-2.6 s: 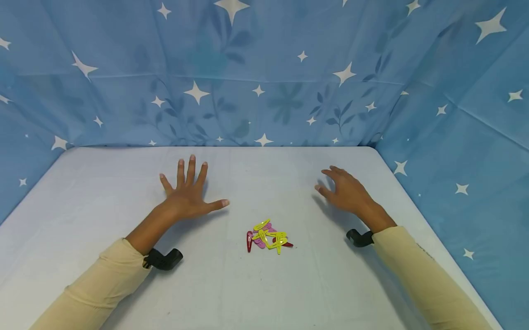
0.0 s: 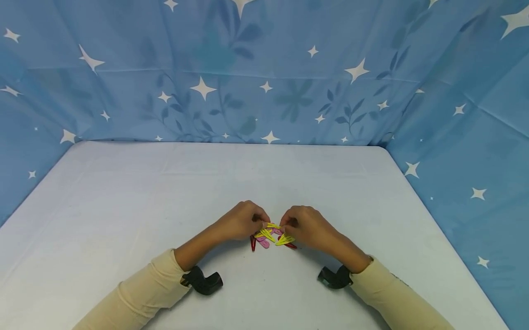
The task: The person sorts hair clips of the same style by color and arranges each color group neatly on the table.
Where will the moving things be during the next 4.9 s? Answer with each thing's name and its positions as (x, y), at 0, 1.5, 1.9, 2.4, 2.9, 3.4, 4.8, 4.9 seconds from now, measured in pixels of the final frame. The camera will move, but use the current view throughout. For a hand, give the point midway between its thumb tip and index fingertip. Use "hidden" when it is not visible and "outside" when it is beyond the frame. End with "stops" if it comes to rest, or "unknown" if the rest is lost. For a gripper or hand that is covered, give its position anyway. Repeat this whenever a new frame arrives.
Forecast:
yellow snap hair clip: (267, 235) (254, 198) (254, 185) (255, 182) stops
yellow snap hair clip: (273, 225) (279, 191) (269, 183) (264, 181) stops
left hand: (272, 227) (263, 193) (261, 180) stops
right hand: (287, 231) (281, 186) (272, 178) (268, 175) (265, 177) (270, 171) (268, 211) (268, 214)

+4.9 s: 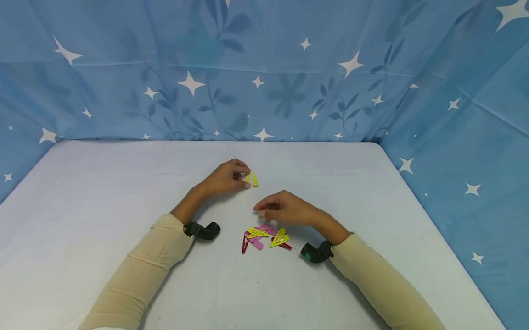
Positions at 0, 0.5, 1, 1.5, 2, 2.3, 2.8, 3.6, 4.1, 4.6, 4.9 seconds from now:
yellow snap hair clip: (258, 232) (253, 231) (254, 231) (256, 222) (260, 209) (263, 199) (265, 184) (262, 177) stops
right hand: (261, 214) (256, 232) (256, 232) (256, 219) (262, 205) (266, 195) (267, 179) (266, 173) stops

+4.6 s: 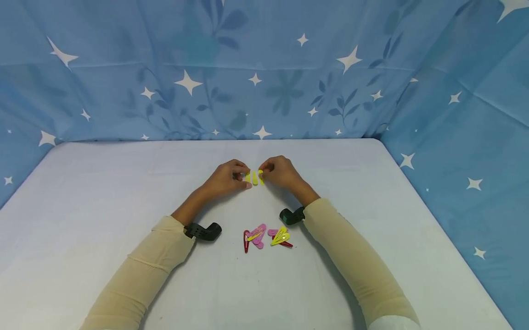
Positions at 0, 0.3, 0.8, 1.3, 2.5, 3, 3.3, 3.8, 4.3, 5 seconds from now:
yellow snap hair clip: (279, 236) (279, 236) (279, 236) (279, 236) (279, 236) (277, 237) (278, 236) (279, 228) (280, 211) (276, 191)
right hand: (265, 173) (264, 171) (269, 173) (268, 189) (277, 229) (282, 234) (283, 236) (283, 230) (283, 211) (279, 188)

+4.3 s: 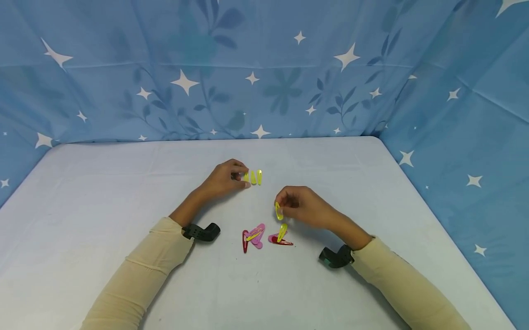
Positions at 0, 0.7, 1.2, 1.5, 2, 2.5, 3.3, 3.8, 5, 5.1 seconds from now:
yellow snap hair clip: (279, 211) (274, 190) (271, 182) (269, 178) stops
right hand: (281, 211) (277, 187) (274, 177) (273, 174) (271, 174) (270, 174) (271, 170) (271, 181) (282, 225) (283, 227)

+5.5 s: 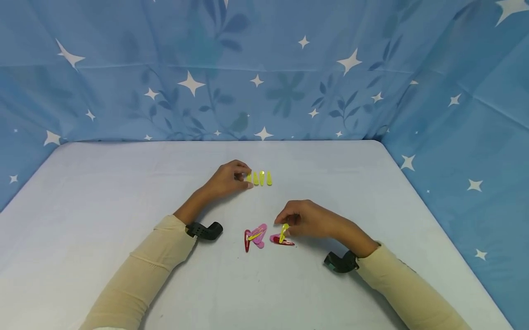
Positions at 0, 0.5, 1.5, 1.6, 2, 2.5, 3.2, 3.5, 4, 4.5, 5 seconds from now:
yellow snap hair clip: (283, 233) (281, 233) (286, 214) (285, 213) (286, 203) (286, 190) (281, 179) stops
right hand: (284, 231) (287, 234) (286, 211) (287, 210) (290, 199) (289, 185) (284, 174) stops

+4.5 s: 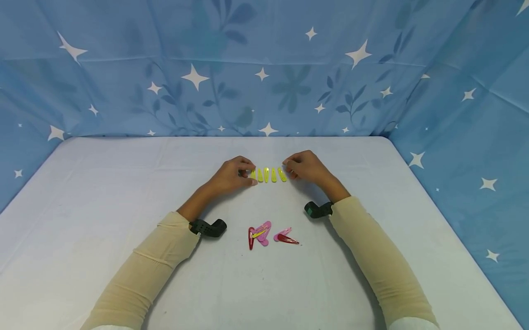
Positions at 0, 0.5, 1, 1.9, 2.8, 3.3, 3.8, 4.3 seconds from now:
yellow snap hair clip: (259, 235) (259, 235) (259, 235) (259, 235) (254, 235) (257, 231) (260, 225) (260, 218)
right hand: (289, 164) (289, 168) (280, 180) (259, 223) (258, 234) (263, 231) (263, 230) (263, 220)

